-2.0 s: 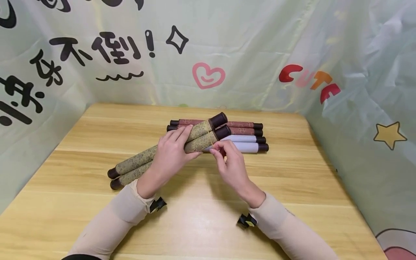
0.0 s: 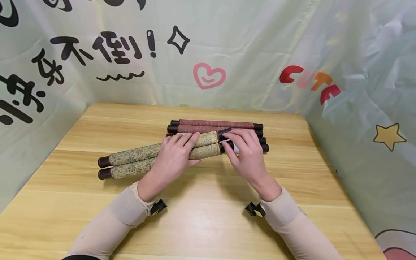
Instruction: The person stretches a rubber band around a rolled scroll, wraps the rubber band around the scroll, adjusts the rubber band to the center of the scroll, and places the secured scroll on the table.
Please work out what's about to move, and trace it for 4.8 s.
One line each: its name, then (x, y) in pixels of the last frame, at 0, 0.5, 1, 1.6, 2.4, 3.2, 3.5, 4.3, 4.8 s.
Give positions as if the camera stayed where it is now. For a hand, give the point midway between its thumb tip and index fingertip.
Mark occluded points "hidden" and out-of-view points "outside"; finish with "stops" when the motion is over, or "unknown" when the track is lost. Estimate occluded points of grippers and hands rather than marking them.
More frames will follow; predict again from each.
yellow-green patterned scroll: (165, 155) (166, 155) (169, 159) (172, 159) (192, 156) (208, 154) (207, 155) (202, 148) (201, 149)
thin rubber band: (218, 142) (219, 147) (224, 153) hidden hidden hidden hidden (253, 148) (251, 152)
left hand: (203, 148) (204, 152) (209, 156) (212, 162) (203, 160) (190, 156) (188, 155) (184, 149) (183, 149)
right hand: (227, 138) (224, 150) (223, 154) (216, 162) (228, 158) (244, 158) (243, 158) (252, 149) (248, 150)

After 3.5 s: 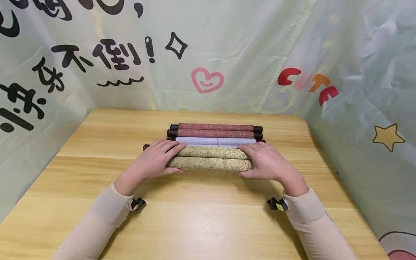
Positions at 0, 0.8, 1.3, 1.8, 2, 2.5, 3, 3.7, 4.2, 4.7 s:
yellow-green patterned scroll: (207, 158) (201, 151) (200, 152) (199, 153) (199, 152) (202, 155) (200, 154) (201, 156) (201, 155) (205, 159)
thin rubber band: hidden (252, 151) (250, 155) (247, 156) (246, 156) (241, 161) (240, 159) (237, 161) (236, 158) (234, 166)
left hand: (187, 158) (183, 153) (182, 153) (181, 153) (180, 153) (183, 156) (181, 155) (183, 156) (182, 156) (185, 159)
right hand: (242, 161) (251, 151) (247, 152) (245, 154) (245, 154) (236, 160) (241, 156) (236, 160) (239, 158) (228, 163)

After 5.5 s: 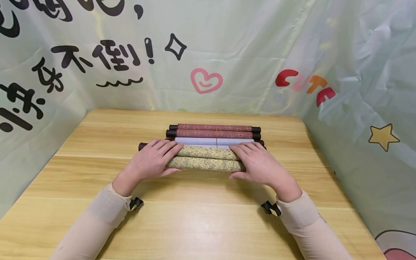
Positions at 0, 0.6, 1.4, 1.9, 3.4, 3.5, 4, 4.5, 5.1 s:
right hand: (233, 161) (234, 159) (227, 162) (233, 161) (231, 162) (231, 162) (224, 164) (222, 165) (225, 164)

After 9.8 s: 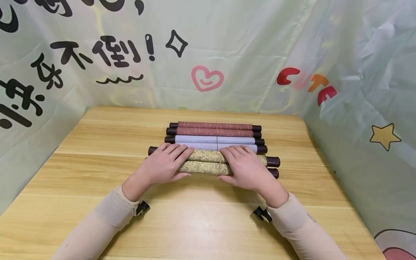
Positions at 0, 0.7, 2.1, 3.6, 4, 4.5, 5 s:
right hand: (223, 164) (217, 166) (235, 162) (248, 163) stops

